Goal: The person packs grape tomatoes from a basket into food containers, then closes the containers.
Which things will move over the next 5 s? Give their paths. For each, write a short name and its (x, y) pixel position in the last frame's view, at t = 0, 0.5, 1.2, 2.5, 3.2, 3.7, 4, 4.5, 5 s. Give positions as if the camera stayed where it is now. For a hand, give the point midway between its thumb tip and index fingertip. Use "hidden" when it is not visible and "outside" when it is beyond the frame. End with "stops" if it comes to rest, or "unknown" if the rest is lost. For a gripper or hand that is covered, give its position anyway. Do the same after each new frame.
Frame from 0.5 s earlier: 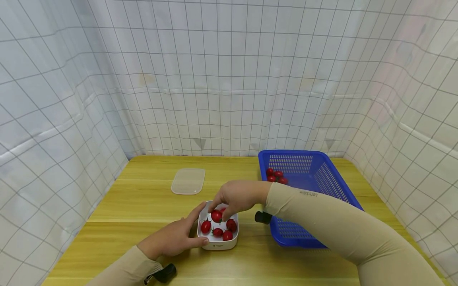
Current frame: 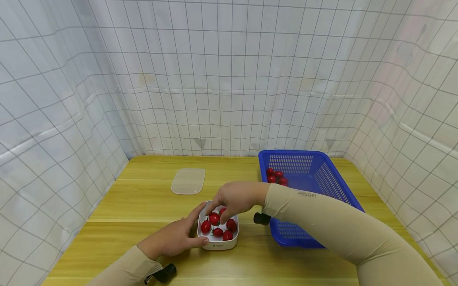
red grape tomato: (214, 218) (212, 238) stops
right hand: (206, 220) (205, 222) (230, 191) (281, 177) (279, 181) stops

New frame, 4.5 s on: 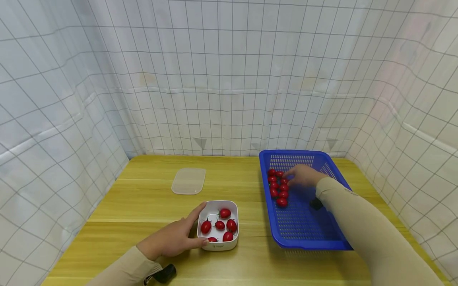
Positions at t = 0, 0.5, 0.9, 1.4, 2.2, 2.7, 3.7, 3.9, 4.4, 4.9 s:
red grape tomato: (283, 181) (284, 180) (285, 177) (288, 170) (243, 179) (224, 198) (220, 203) (220, 204) (217, 206) (215, 209)
right hand: (277, 182) (277, 182) (279, 178) (280, 171) (236, 181) (218, 198) (213, 204) (213, 204) (211, 206) (209, 208)

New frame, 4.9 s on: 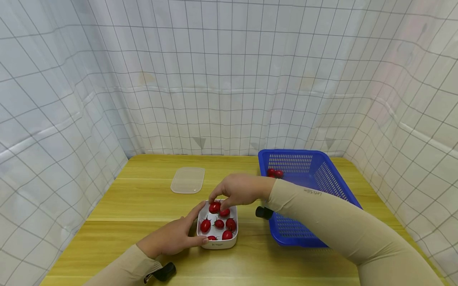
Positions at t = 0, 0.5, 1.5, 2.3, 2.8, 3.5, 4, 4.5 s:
red grape tomato: (215, 207) (218, 229) stops
right hand: (208, 207) (205, 208) (266, 165) (273, 175) stops

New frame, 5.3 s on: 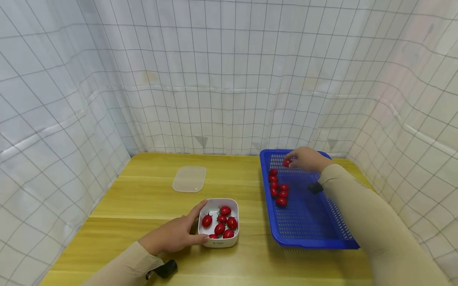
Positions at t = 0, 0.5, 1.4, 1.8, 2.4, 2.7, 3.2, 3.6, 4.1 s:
red grape tomato: (287, 163) (268, 160) (226, 201) (220, 206) (217, 208) (217, 209) (215, 212) (207, 229) (207, 229)
right hand: (279, 164) (260, 162) (219, 203) (213, 207) (210, 208) (209, 208) (207, 210) (206, 214) (226, 180)

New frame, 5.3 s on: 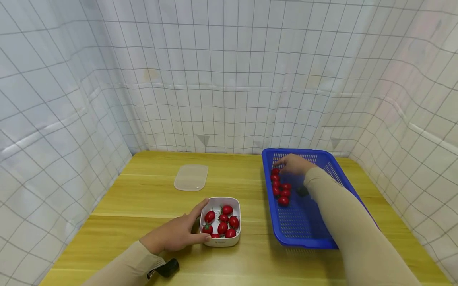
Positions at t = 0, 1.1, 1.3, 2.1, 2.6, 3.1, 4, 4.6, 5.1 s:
red grape tomato: (275, 172) (275, 172) (275, 172) (276, 172) (276, 171) (276, 169) (276, 160) (262, 159) (241, 174)

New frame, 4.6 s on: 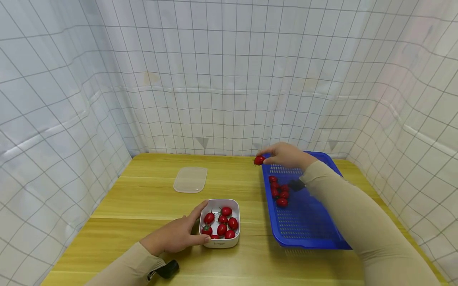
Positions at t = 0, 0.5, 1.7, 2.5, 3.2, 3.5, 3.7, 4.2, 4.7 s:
red grape tomato: (259, 160) (238, 174) (221, 199) (219, 203) (218, 207) (217, 208) (217, 209) (217, 213) (210, 217)
right hand: (252, 160) (231, 173) (214, 199) (212, 203) (211, 206) (212, 207) (211, 207) (209, 213) (206, 217)

